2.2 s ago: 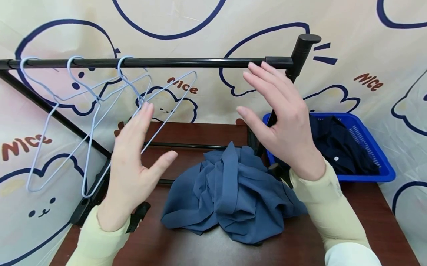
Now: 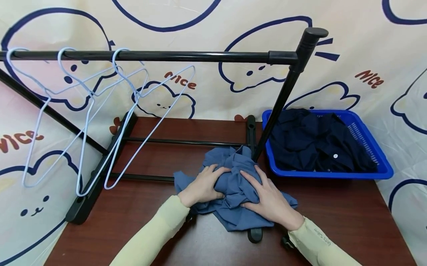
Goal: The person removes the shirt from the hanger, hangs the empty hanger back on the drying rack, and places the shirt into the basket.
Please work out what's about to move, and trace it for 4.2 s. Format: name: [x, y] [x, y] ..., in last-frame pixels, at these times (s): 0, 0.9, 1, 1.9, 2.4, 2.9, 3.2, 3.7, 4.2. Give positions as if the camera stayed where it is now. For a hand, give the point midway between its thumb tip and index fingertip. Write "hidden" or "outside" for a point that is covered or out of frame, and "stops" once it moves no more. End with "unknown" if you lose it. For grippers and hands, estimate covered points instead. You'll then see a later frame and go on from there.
blue-gray shirt: [234, 188] [235, 174] [240, 168] [345, 130] [319, 136] [324, 137] [318, 139] [315, 140] hidden
left hand: [224, 182] [225, 167] [229, 164] [318, 129] [307, 131] [308, 148] [303, 150] [303, 153] unknown
right hand: [238, 188] [252, 175] [258, 171] [374, 121] [339, 132] [336, 134] [317, 139] [313, 143] unknown

